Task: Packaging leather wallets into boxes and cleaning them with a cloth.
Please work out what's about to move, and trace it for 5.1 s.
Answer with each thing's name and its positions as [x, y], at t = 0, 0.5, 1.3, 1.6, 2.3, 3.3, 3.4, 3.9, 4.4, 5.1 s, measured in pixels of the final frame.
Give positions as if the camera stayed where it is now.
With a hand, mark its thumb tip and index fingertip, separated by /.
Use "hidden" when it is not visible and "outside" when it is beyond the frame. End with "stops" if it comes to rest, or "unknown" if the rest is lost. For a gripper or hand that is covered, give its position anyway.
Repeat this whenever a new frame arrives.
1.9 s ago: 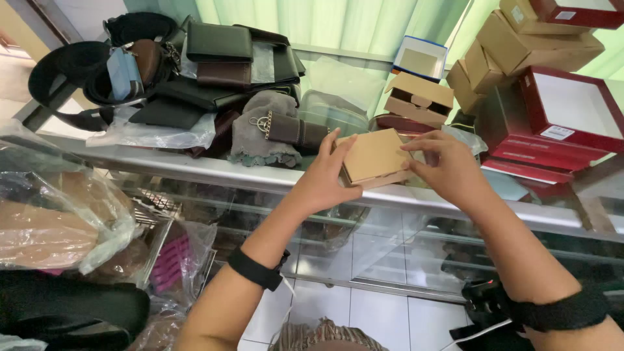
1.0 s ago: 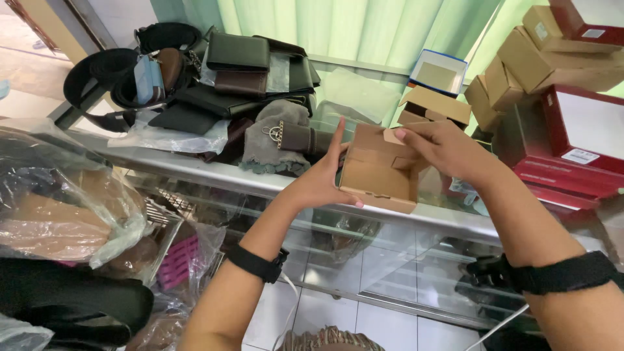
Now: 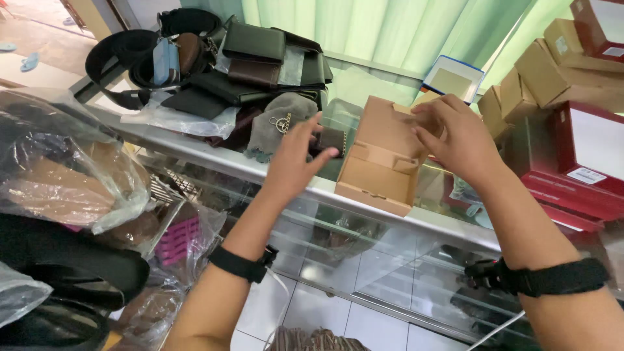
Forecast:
brown cardboard box: [383, 161] [386, 160] [397, 160] [395, 159] [393, 158] [382, 149] [382, 150] [395, 167] [390, 174] [397, 162]
dark brown key wallet with chain: [324, 138] [313, 131] [388, 182] [399, 188] [397, 191] [360, 152] [360, 152] [386, 181] [380, 183] [373, 172]
left hand: [334, 158]/[318, 114] [296, 148]/[298, 116] [362, 181]/[387, 163] [382, 202]/[413, 187] [390, 208]/[409, 188] [396, 195]/[396, 178] [399, 196]/[400, 173] [366, 175]/[375, 161] [360, 156]/[350, 121] [374, 154]/[364, 127]
right hand: [418, 132]/[417, 111] [432, 121]/[417, 114] [440, 131]/[421, 122] [435, 130]/[417, 123] [437, 130]/[419, 122] [432, 132]/[413, 119] [433, 131]/[413, 118] [442, 146]/[418, 134] [431, 158]/[425, 130] [371, 200]/[383, 163]

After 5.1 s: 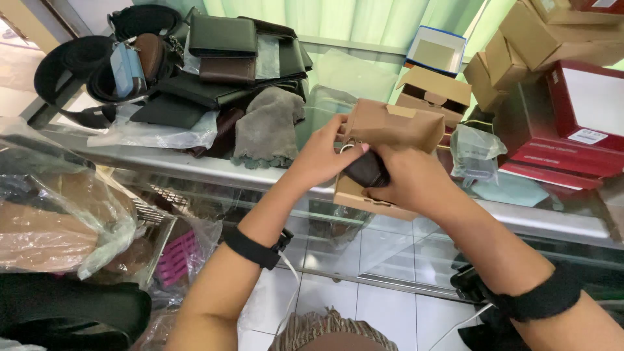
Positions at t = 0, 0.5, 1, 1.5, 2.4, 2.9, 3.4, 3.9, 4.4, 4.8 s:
brown cardboard box: [388, 151] [391, 148] [370, 156] [395, 136] [396, 137] [384, 130] stops
dark brown key wallet with chain: [367, 169] [370, 163] [365, 147] [275, 129] [266, 128] [243, 135] hidden hidden hidden [247, 120]
light blue key wallet: [127, 69] [127, 69] [127, 69] [127, 69] [127, 69] [127, 69] [127, 69] [127, 67] [104, 46] [156, 86]
left hand: [364, 147]/[350, 119] [354, 207]/[347, 115] [362, 189]/[343, 110] [364, 169]/[358, 126] [366, 162]/[352, 124] [347, 172]/[337, 132] [233, 208]/[235, 191] [212, 233]/[214, 221] [191, 205]/[193, 204] [148, 124]/[135, 109]
right hand: [368, 195]/[374, 156] [377, 186]/[375, 146] [366, 171]/[354, 119] [268, 138]/[282, 107] [248, 113]/[274, 104] [223, 116]/[245, 82] [127, 73]/[146, 76] [127, 70]/[144, 72] [106, 43]/[127, 53] [174, 88]/[186, 81]

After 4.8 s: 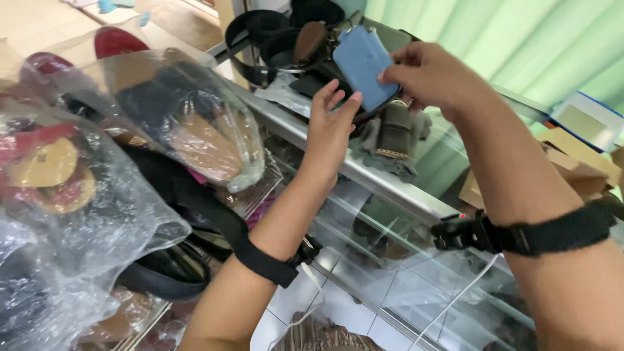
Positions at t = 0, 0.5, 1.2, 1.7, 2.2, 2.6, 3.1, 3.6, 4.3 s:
light blue key wallet: [366, 68] [485, 168] [427, 208] [408, 169] [403, 155] [393, 146] [380, 152] [457, 138] [474, 152]
gray and green cloth: [390, 156] [390, 156] [390, 156] [390, 156] [434, 144] [423, 144] [502, 165] [460, 186] [467, 206]
left hand: [354, 97]/[337, 81] [472, 158]/[471, 161] [428, 200]/[431, 182] [418, 163]/[402, 141] [415, 145]/[412, 144] [404, 135]/[402, 133] [379, 129]/[362, 122] [435, 136]/[446, 131] [452, 130]/[454, 125]
right hand: [385, 76]/[388, 72] [482, 211]/[490, 184] [491, 246]/[479, 233] [443, 155]/[442, 146] [431, 132]/[427, 135] [410, 144]/[432, 143] [499, 162]/[509, 147] [483, 241]/[475, 172] [496, 240]/[487, 185]

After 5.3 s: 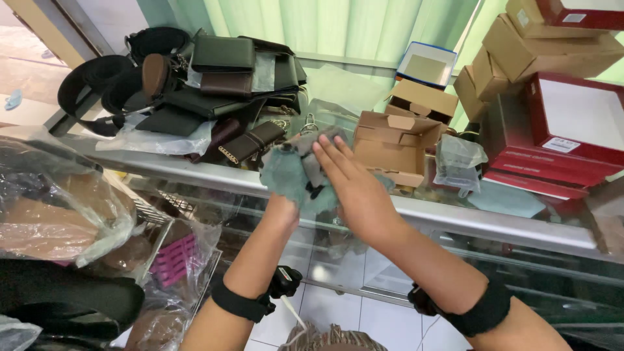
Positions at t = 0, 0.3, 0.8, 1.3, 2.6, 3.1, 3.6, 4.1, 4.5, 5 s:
gray and green cloth: [304, 175] [291, 210] [293, 186] [298, 178] [294, 221] [289, 201] [300, 182] [289, 218] [293, 179] [296, 183]
left hand: [295, 157]/[306, 147] [265, 141]/[281, 133] [285, 153]/[301, 144] [288, 163]/[297, 156] [270, 150]/[290, 146] [276, 153]/[288, 156] [299, 163]/[312, 154] [273, 150]/[282, 144] [274, 151]/[291, 138] [288, 171]/[300, 157]
right hand: [344, 207]/[315, 145] [337, 231]/[299, 184] [335, 225]/[302, 161] [341, 200]/[311, 146] [340, 234]/[305, 195] [334, 240]/[300, 181] [346, 211]/[316, 148] [335, 247]/[299, 196] [333, 210]/[309, 146] [342, 213]/[313, 151]

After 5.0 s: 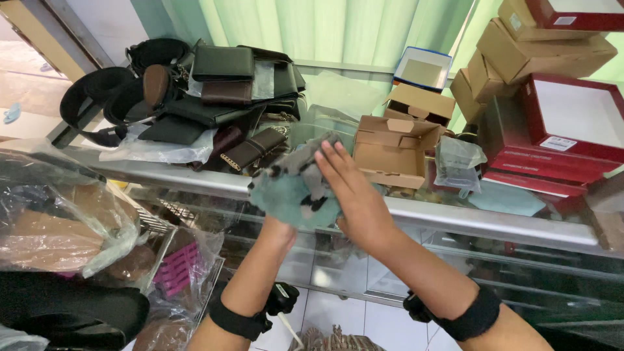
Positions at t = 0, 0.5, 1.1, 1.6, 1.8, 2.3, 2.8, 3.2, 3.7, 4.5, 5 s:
light blue key wallet: [297, 159] [298, 161] [287, 159] [288, 162] [288, 163] [292, 158] [296, 153] [284, 157] hidden hidden [279, 160]
gray and green cloth: [297, 187] [292, 223] [282, 210] [275, 196] [271, 223] [285, 191] [284, 207] [274, 220] [286, 202] [283, 202] [271, 222]
left hand: [290, 176]/[301, 161] [275, 161]/[298, 158] [284, 169]/[282, 152] [300, 189]/[300, 174] [285, 178]/[277, 158] [270, 165]/[287, 158] [271, 162]/[302, 160] [270, 168]/[289, 163] [291, 170]/[308, 157] [293, 187]/[300, 159] [259, 172]/[296, 162]
right hand: [344, 216]/[315, 155] [338, 244]/[300, 200] [333, 240]/[306, 182] [325, 220]/[300, 159] [314, 249]/[291, 199] [331, 212]/[296, 159] [337, 221]/[301, 171] [330, 239]/[292, 190] [310, 211]/[304, 151] [323, 213]/[303, 156] [329, 228]/[289, 178]

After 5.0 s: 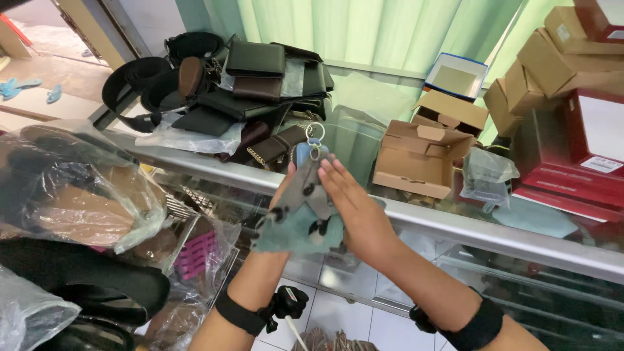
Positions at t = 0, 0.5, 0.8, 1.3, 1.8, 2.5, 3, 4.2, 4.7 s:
brown cardboard box: [418, 158] [418, 158] [418, 158] [418, 158] [418, 158] [419, 163] [603, 91] outside outside
light blue key wallet: [308, 154] [279, 173] [274, 177] [265, 184] [260, 187] [350, 199] [326, 175] [326, 177] [339, 187]
gray and green cloth: [304, 210] [266, 241] [268, 206] [269, 263] [312, 153] [313, 144] stops
brown cardboard box: [450, 113] [450, 113] [450, 113] [450, 113] [450, 113] [450, 113] [450, 113] [451, 120] [430, 128]
left hand: [288, 164]/[324, 158] [256, 179]/[288, 181] [273, 188]/[282, 170] [251, 173]/[263, 166] [243, 174]/[248, 165] [335, 180]/[344, 173] [311, 160]/[317, 155] [310, 160]/[319, 155] [331, 165]/[338, 161]
right hand: [353, 224]/[319, 171] [319, 250]/[279, 208] [317, 220]/[280, 167] [307, 270]/[278, 226] [330, 147]/[321, 111] [436, 202]/[437, 184] [573, 145]/[583, 129] [474, 159]/[478, 136] [471, 147]/[465, 135]

